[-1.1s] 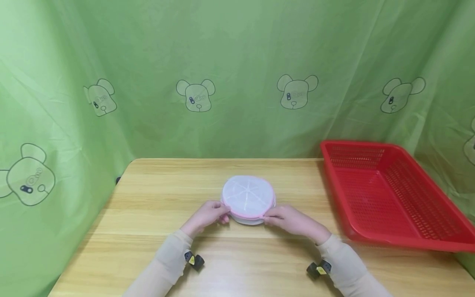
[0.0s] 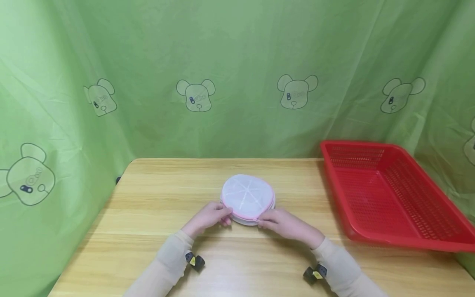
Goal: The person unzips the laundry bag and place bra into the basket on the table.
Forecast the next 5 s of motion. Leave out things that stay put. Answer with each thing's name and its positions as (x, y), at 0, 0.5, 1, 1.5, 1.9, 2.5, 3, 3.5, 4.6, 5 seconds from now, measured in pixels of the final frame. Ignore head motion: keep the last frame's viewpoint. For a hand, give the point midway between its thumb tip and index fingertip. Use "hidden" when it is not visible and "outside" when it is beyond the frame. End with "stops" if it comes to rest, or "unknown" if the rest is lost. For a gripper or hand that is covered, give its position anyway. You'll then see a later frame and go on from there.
right hand: (269, 224) (269, 225) (269, 224) (271, 225) (272, 224) (275, 222) (277, 219) (278, 217) (281, 216) (279, 219)

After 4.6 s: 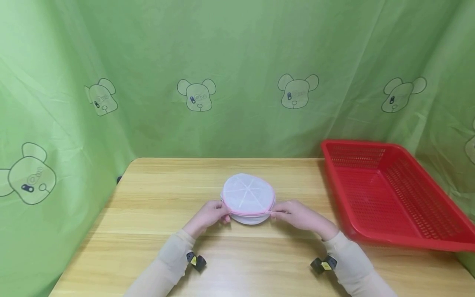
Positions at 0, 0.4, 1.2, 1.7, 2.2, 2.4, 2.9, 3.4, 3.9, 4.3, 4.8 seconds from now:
right hand: (281, 215) (280, 219) (276, 221) (275, 222) (274, 222) (275, 223) (275, 221) (277, 221) (278, 220) (280, 219) (281, 218)

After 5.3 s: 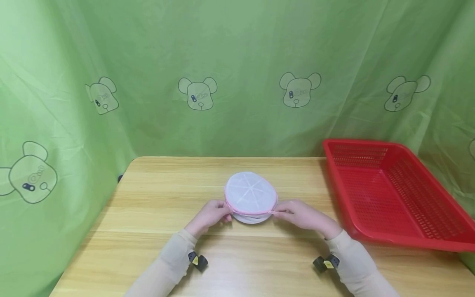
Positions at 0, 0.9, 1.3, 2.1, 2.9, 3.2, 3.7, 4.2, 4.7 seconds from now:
right hand: (284, 215) (288, 211) (288, 213) (282, 215) (277, 219) (275, 221) stops

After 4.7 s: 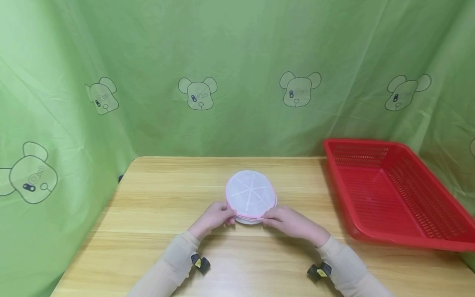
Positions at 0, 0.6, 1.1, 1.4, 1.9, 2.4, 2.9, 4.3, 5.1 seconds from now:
right hand: (274, 222) (276, 221) (277, 219) (278, 218) (280, 217) (281, 218) (281, 216) (283, 215) (279, 218)

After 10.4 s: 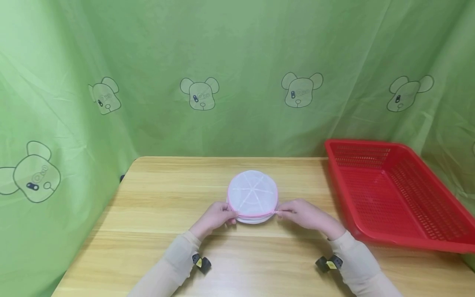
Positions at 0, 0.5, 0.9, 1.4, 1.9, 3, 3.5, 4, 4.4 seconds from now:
right hand: (288, 215) (288, 214) (290, 214) (290, 212) (291, 211) (284, 214) (280, 217) stops

